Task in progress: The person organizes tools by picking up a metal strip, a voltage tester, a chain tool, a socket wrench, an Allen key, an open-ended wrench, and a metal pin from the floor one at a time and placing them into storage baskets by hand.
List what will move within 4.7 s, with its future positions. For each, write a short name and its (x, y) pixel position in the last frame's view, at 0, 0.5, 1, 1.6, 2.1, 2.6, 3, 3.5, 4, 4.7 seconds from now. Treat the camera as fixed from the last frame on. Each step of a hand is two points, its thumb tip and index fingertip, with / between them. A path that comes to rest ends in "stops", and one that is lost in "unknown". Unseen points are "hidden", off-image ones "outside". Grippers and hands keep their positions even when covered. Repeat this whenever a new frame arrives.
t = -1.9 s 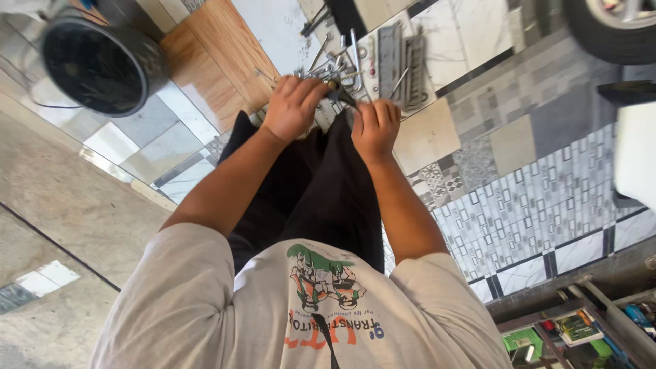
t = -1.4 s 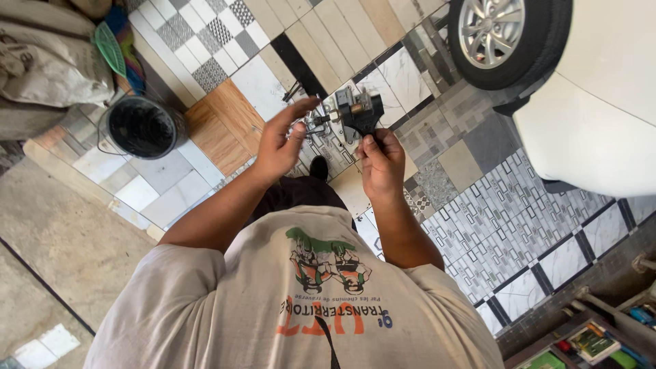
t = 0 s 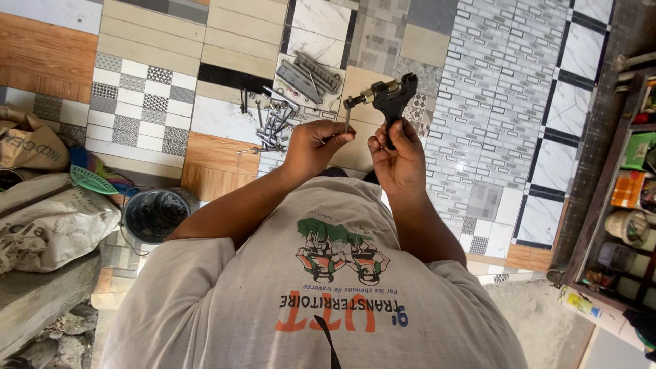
black chain breaker tool: (388, 98) (476, 118) (574, 168) (627, 154) outside outside outside outside outside outside
left hand: (351, 137)/(351, 131) (434, 141)/(434, 140) (542, 166)/(539, 164) (617, 128)/(618, 122) outside outside outside outside outside outside
right hand: (399, 124)/(395, 123) (478, 145)/(475, 142) (565, 190)/(562, 185) (607, 176)/(604, 173) outside outside outside outside outside outside

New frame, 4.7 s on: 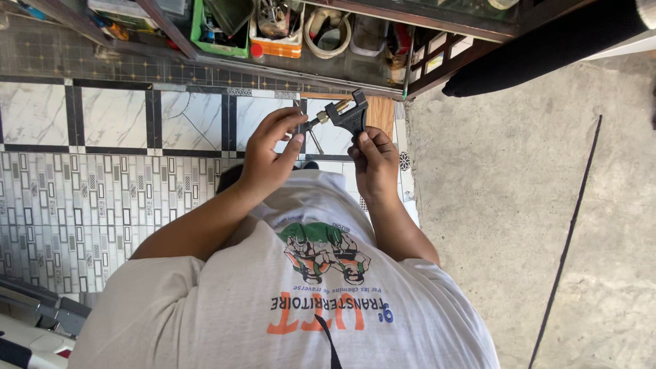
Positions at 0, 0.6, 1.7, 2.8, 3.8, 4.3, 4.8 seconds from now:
black chain breaker tool: (346, 115) (358, 48) outside outside outside outside hidden
left hand: (301, 139)/(306, 119) (310, 56)/(307, 26) outside outside outside (408, 13)/(421, 26) (449, 191)/(456, 212)
right hand: (364, 136)/(362, 137) (379, 69)/(376, 71) outside outside outside (455, 129)/(461, 112) (443, 318)/(457, 301)

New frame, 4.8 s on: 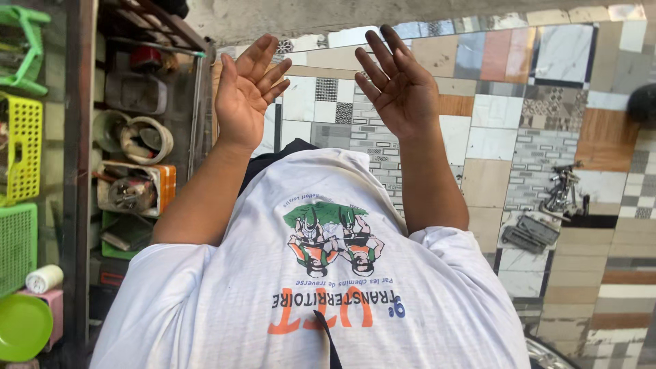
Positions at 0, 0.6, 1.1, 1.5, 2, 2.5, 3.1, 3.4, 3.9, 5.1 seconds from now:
left hand: (226, 59)/(265, 38) (408, 4)/(431, 28) outside outside outside outside outside outside outside outside
right hand: (400, 55)/(387, 31) (503, 114)/(501, 93) (555, 87)/(554, 71) (578, 88)/(578, 76) (601, 120)/(606, 111) (654, 117)/outside outside outside outside outside/(655, 215)

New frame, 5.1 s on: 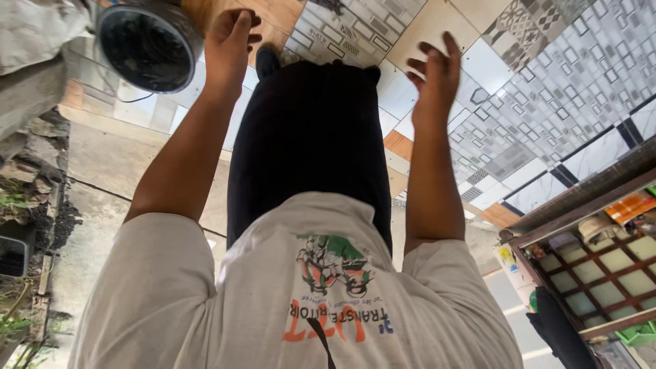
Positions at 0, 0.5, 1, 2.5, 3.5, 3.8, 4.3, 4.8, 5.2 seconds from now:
chrome L-shaped socket wrench: hidden hidden hidden (388, 69) (555, 293) (584, 286) outside outside outside
right hand: (438, 52)/(451, 32) (340, 9)/(341, 1) (323, 12)/(328, 1) (403, 90)/(413, 84) (556, 300)/(567, 307) (556, 293)/(566, 294) (630, 262)/(631, 260) outside (654, 307)/(652, 305)

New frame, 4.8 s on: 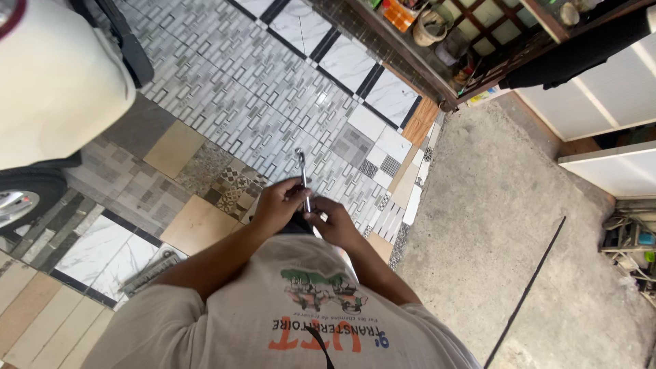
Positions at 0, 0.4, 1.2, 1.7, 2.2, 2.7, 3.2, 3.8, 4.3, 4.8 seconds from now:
chrome L-shaped socket wrench: (304, 180) (379, 131) (424, 70) (443, 21) (481, 1) (521, 9) outside outside stops
left hand: (309, 193)/(307, 184) (387, 150)/(388, 136) (427, 80)/(427, 80) (441, 27)/(447, 26) (480, 9)/(478, 8) (519, 9)/(516, 14) (513, 6)/(510, 12) (534, 1)/(532, 8) (541, 33)/(537, 46) (534, 44)/(530, 58)
right hand: (305, 216)/(304, 210) (380, 165)/(381, 163) (425, 91)/(429, 89) (436, 39)/(436, 43) (478, 18)/(478, 20) (515, 22)/(511, 26) (523, 10)/(514, 13) (530, 18)/(524, 23) (518, 64)/(515, 67) (520, 76)/(517, 79)

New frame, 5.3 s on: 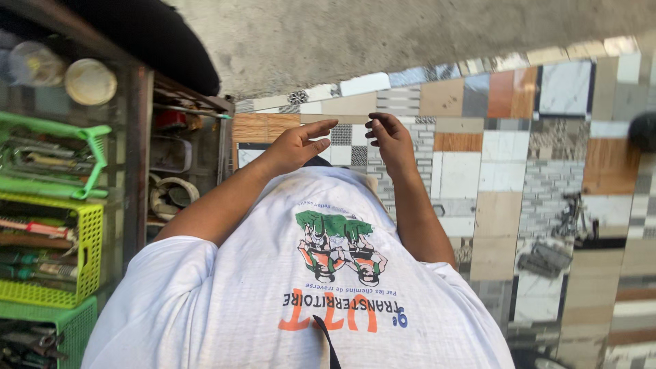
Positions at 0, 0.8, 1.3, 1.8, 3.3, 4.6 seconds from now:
left hand: (328, 142)/(335, 122) (437, 151)/(444, 150) (500, 102)/(502, 110) (503, 52)/(501, 62) outside outside
right hand: (374, 123)/(370, 117) (455, 194)/(450, 189) (492, 172)/(488, 168) (513, 135)/(516, 137) outside/(654, 138) outside

